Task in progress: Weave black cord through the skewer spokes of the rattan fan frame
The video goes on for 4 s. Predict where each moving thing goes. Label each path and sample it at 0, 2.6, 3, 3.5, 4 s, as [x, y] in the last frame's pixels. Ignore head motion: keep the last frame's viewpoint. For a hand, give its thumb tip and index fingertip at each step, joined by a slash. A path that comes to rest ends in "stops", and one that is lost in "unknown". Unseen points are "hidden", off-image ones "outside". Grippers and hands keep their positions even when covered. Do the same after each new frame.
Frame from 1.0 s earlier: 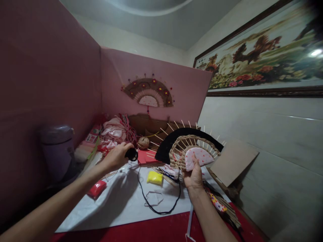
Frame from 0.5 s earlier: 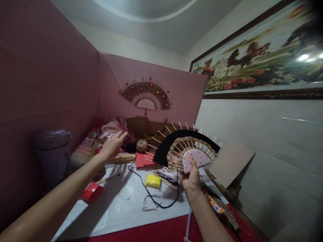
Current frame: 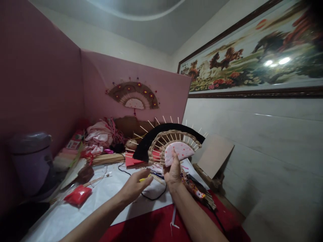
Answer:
rattan fan frame with skewer spokes: [170, 141] [120, 175] stops
black cord: [153, 199] [143, 188] [148, 188] [152, 189] [152, 184]
left hand: [153, 176]/[156, 174] [108, 164]/[113, 161] [109, 166]/[112, 163] [110, 165]/[111, 161] [107, 164]/[108, 160]
right hand: [173, 151]/[169, 147] [148, 167]/[146, 174] [149, 173]/[145, 180] [160, 185]/[156, 186] [161, 194]/[155, 192]

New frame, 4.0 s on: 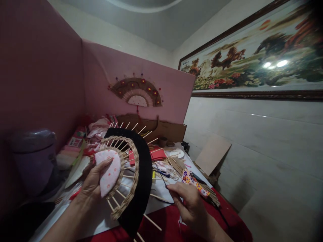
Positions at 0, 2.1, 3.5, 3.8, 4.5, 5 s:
rattan fan frame with skewer spokes: [127, 172] [124, 161] [124, 164] [124, 164] [124, 164] [129, 163]
black cord: [164, 183] [157, 202] [154, 203] [154, 201] [156, 209] [149, 215]
right hand: [172, 193]/[166, 191] [164, 230]/[158, 225] [147, 227]/[142, 225] [152, 215]/[148, 215] [166, 211]/[164, 212] [148, 205]/[143, 210]

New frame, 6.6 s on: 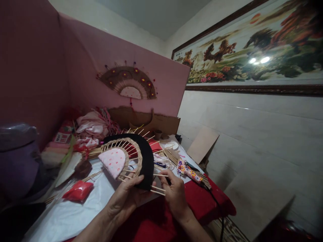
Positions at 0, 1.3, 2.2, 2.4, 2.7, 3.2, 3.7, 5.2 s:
rattan fan frame with skewer spokes: [130, 156] [130, 154] [133, 155] [135, 154] [132, 155] [132, 159] [134, 161] [134, 168]
black cord: [159, 181] [155, 171] hidden hidden hidden [165, 182] [171, 180] [166, 169]
left hand: [147, 177]/[144, 165] [146, 176]/[142, 164] [135, 167]/[138, 165] [122, 162]/[124, 159] [121, 162]/[121, 156] [119, 160]/[120, 156] [122, 161]/[123, 158] [120, 164]/[125, 160]
right hand: [161, 175]/[159, 177] [153, 164]/[156, 172] [150, 183]/[142, 197] [156, 181]/[154, 198] [156, 197]/[154, 211] [173, 177]/[169, 186] [179, 162]/[179, 165] [177, 153]/[175, 153]

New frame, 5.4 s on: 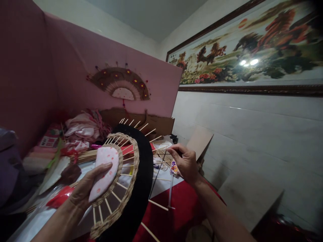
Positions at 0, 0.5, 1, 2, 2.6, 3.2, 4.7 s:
rattan fan frame with skewer spokes: [126, 171] [127, 173] [129, 174] [133, 178] [133, 178] [134, 179] [133, 182]
black cord: [158, 171] [159, 172] [158, 161] [167, 164] [163, 157] [167, 155] [173, 167]
right hand: [169, 150]/[168, 152] [167, 152]/[169, 154] [163, 159]/[163, 162] [173, 142]/[173, 144] [161, 152]/[162, 154] [170, 134]/[170, 136] [183, 143]/[182, 148]

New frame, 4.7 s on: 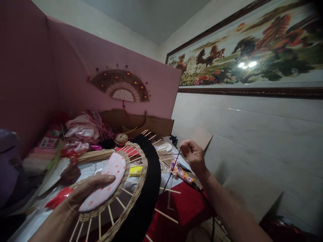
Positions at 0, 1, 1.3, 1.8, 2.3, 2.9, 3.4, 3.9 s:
rattan fan frame with skewer spokes: [132, 183] [134, 185] [136, 186] [135, 184] [137, 187] stops
black cord: [173, 168] [168, 161] [168, 160] [168, 157] [169, 153] [168, 154] [167, 151] [167, 150]
left hand: [118, 180]/[125, 183] [119, 185]/[127, 182] [119, 188]/[128, 179] [114, 191]/[126, 180] [116, 192]/[127, 180] [115, 195]/[123, 185] [115, 197]/[123, 189] [115, 197]/[124, 189]
right hand: [182, 144]/[181, 149] [173, 141]/[173, 145] [170, 140]/[172, 143] [159, 152]/[160, 154] [169, 131]/[169, 134] [165, 133]/[167, 136] stops

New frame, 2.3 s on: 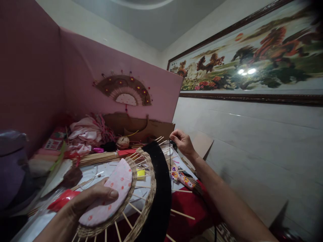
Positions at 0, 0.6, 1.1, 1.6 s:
left hand: [119, 195]/[129, 183] [118, 198]/[126, 188] [117, 200]/[125, 192] [117, 200]/[126, 192]

